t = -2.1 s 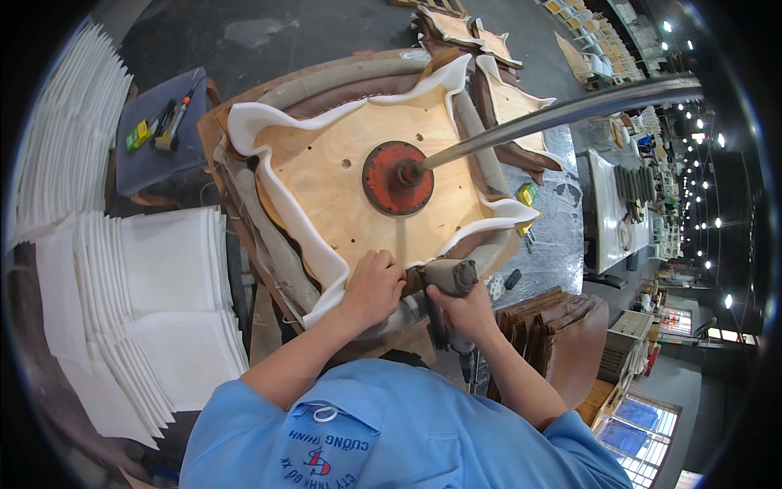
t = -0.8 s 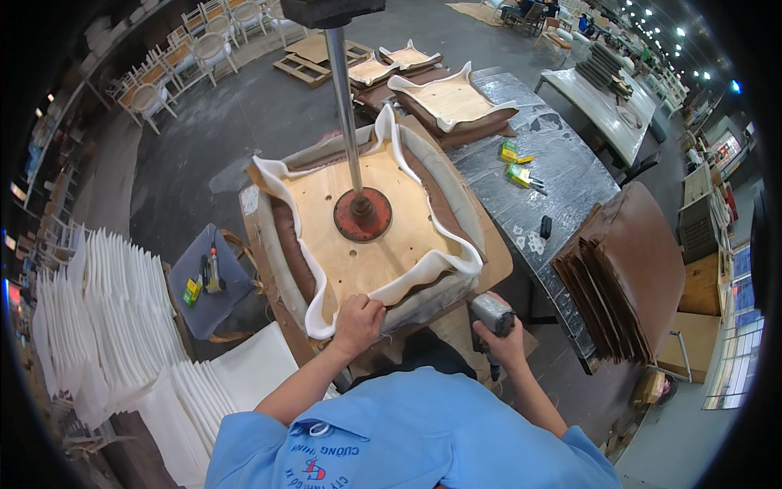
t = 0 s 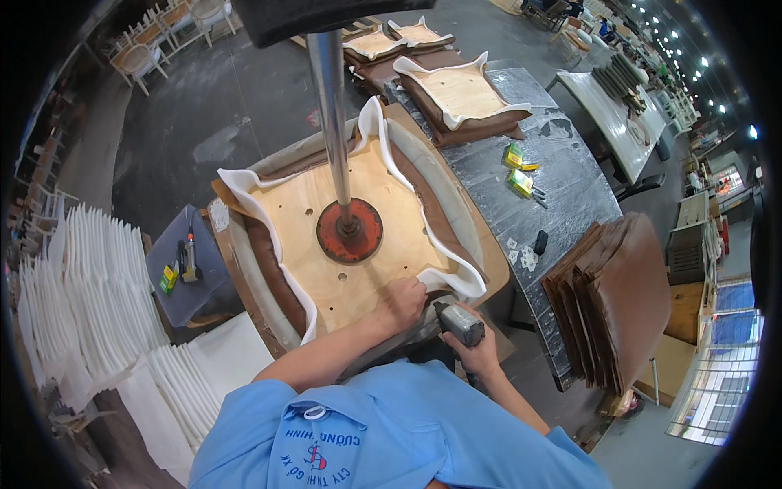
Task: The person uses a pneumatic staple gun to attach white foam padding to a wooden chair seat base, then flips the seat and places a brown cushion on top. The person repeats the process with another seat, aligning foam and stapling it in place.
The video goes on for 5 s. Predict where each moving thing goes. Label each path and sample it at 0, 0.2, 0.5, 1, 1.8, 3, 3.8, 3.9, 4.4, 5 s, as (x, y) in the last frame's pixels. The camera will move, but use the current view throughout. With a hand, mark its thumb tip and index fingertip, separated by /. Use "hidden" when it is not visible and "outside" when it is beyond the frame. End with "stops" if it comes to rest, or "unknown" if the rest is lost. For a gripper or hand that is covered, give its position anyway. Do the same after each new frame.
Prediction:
pneumatic staple gun: (461, 326) (461, 326) (465, 319) (455, 290) (454, 283) (434, 317) (424, 313) (424, 311) (415, 309) (463, 275)
left hand: (427, 298)/(420, 295) (426, 301)/(419, 299) (425, 298)/(416, 301) (427, 293)/(420, 297) (410, 302)/(403, 301) (397, 322)/(391, 325) (404, 323)/(399, 323) (403, 320)/(399, 321) (399, 320)/(395, 319) (430, 285)/(423, 278)
right hand: (443, 336)/(456, 307) (444, 338)/(455, 306) (446, 328)/(453, 303) (439, 300)/(446, 297) (434, 295)/(445, 293) (418, 333)/(422, 311) (409, 330)/(416, 309) (409, 328)/(415, 306) (400, 327)/(407, 304) (446, 285)/(453, 282)

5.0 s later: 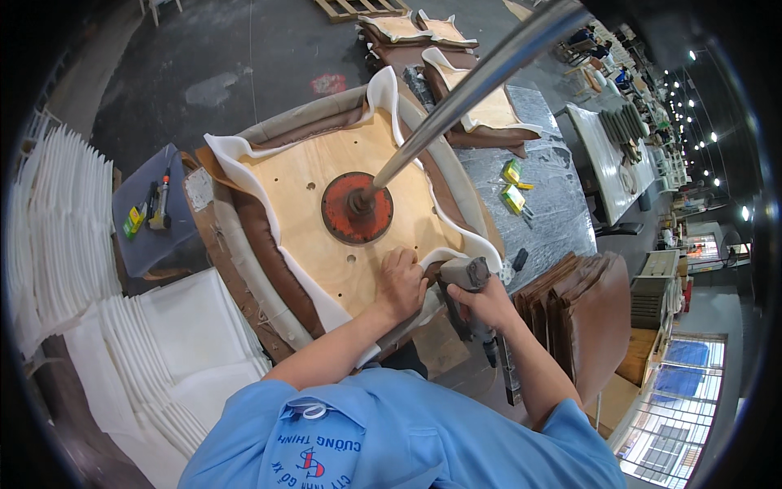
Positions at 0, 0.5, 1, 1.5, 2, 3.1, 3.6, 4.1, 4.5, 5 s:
pneumatic staple gun: (466, 280) (455, 276) (454, 276) (459, 270) (452, 277) (441, 282) (444, 279) (438, 282) (434, 290) (441, 288)
left hand: (426, 283)/(420, 274) (427, 282)/(422, 275) (421, 284)/(415, 275) (422, 288)/(417, 279) (421, 285)/(415, 277) (415, 287)/(409, 283) (411, 290)/(405, 282) (406, 293)/(402, 287) (404, 292)/(401, 288) (404, 298)/(395, 282)
right hand: (448, 287)/(452, 285) (439, 287)/(447, 285) (438, 290)/(446, 286) (441, 282)/(448, 278) (438, 291)/(444, 286) (429, 296)/(431, 284) (430, 295)/(434, 283) (424, 296)/(429, 287) stops

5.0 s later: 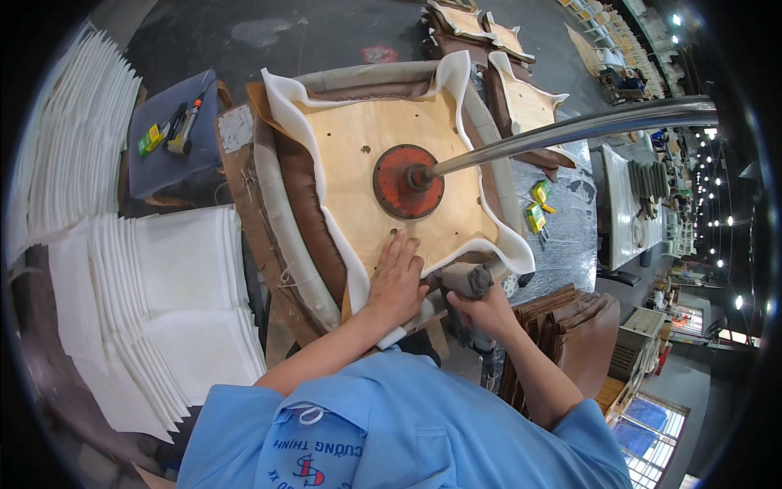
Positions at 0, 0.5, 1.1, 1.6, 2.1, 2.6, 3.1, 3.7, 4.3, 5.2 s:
pneumatic staple gun: (467, 285) (462, 286) (462, 282) (466, 291) (489, 335) (510, 262) (516, 245) stops
brown padded chair seat with plywood base: (393, 187) (394, 190) (393, 189) (400, 190) (415, 191) (391, 193) (403, 189) (381, 199) (400, 185) (397, 187)
padded seat mould on turntable: (386, 199) (386, 199) (386, 199) (386, 199) (398, 201) (397, 200) (417, 194) (379, 220) (393, 206) (399, 215)
left hand: (424, 286)/(420, 267) (425, 281)/(420, 269) (413, 269)/(416, 265) (398, 269)/(405, 263) (429, 341)/(438, 320) (414, 321)/(410, 299) (440, 312)/(435, 288) (320, 286)/(286, 269) (301, 263)/(278, 233) (290, 258)/(269, 222)
right hand: (447, 294)/(451, 286) (445, 299)/(448, 286) (443, 296)/(446, 288) (448, 300)/(455, 291) (486, 330)/(493, 326) (512, 249)/(513, 251) (517, 231)/(517, 233) (500, 256)/(489, 244) (500, 249)/(490, 250) (489, 264)/(488, 259)

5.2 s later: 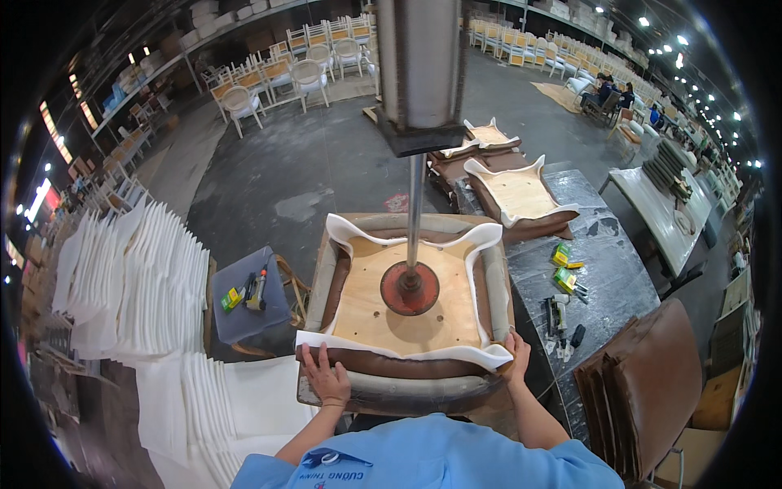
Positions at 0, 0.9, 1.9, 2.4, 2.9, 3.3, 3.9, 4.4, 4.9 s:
brown padded chair seat with plywood base: (406, 300) (409, 297) (477, 355) (571, 276) (491, 302) (479, 303) (482, 302) (481, 306) (485, 300)
padded seat mould on turntable: (406, 315) (408, 292) stops
left hand: (341, 361)/(322, 337) (327, 342)/(311, 334) (310, 363)/(329, 357) (517, 302)/(483, 259) (434, 275)/(405, 266) (415, 288)/(385, 277) (421, 292)/(394, 273) (412, 231)/(400, 240) (433, 355)/(400, 329)
right hand: (508, 334)/(511, 331) (483, 350)/(489, 345) (599, 276)/(585, 258) (659, 290)/(640, 279) (548, 278)/(557, 262) (449, 312)/(457, 280) (515, 221)/(520, 231) (529, 236)/(535, 226) (545, 350)/(563, 325)

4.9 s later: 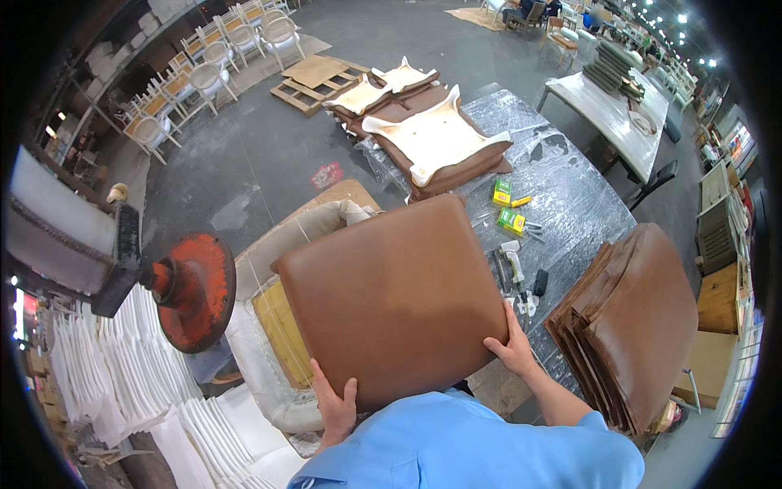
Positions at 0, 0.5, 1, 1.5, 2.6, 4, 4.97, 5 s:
brown padded chair seat with plywood base: (393, 300) (394, 315) (401, 319) (409, 338) (456, 104) (430, 140) stops
padded seat mould on turntable: (293, 320) (293, 320) (293, 320) (293, 320) (293, 320) (293, 320) (319, 322) (323, 321)
left hand: (350, 377)/(310, 356) (291, 362)/(297, 347) (322, 349)/(344, 347) (367, 339)/(383, 323) (449, 348)/(454, 323) (457, 362)/(457, 337) (392, 393)/(378, 367) (393, 397)/(378, 371)
right hand: (484, 337)/(505, 298) (513, 287)/(497, 289) (514, 299)/(519, 283) (474, 370)/(483, 340) (516, 124)/(506, 124) (467, 176)/(449, 156) (426, 323)/(426, 297) (423, 323)/(425, 298)

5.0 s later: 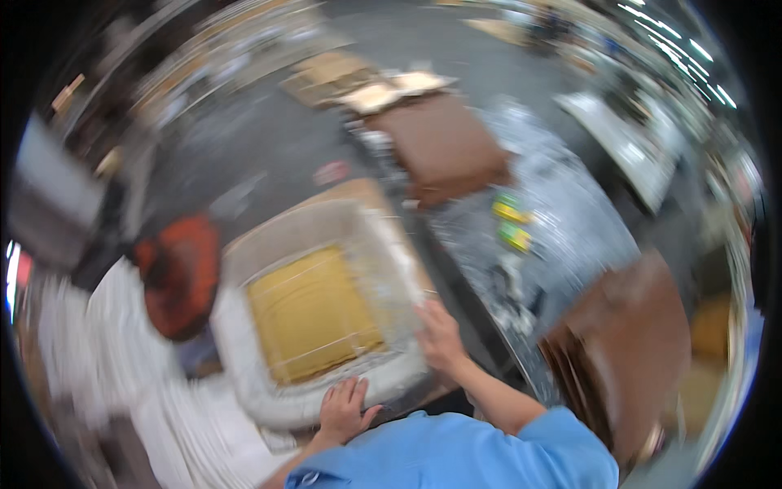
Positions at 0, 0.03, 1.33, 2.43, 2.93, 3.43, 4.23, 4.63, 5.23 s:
padded seat mould on turntable: (315, 315) (317, 314) (334, 314) (198, 408) stops
brown leather sheet with tan backing: (629, 348) (629, 348) (630, 359) (501, 365) (365, 426) (318, 355) (340, 310) (343, 313) (348, 300)
left hand: (381, 396)/(370, 368) (381, 400)/(369, 372) (384, 390)/(366, 362) (408, 459)/(412, 450) outside (133, 389)/(131, 385) (221, 339)/(215, 339) (215, 302)/(218, 310) (258, 389)/(258, 395)
right hand: (425, 328)/(428, 302) (422, 328)/(427, 303) (636, 318)/(633, 316) outside outside (486, 375)/(503, 355) (427, 245)/(435, 237) (405, 229)/(410, 234) (449, 303)/(451, 302)

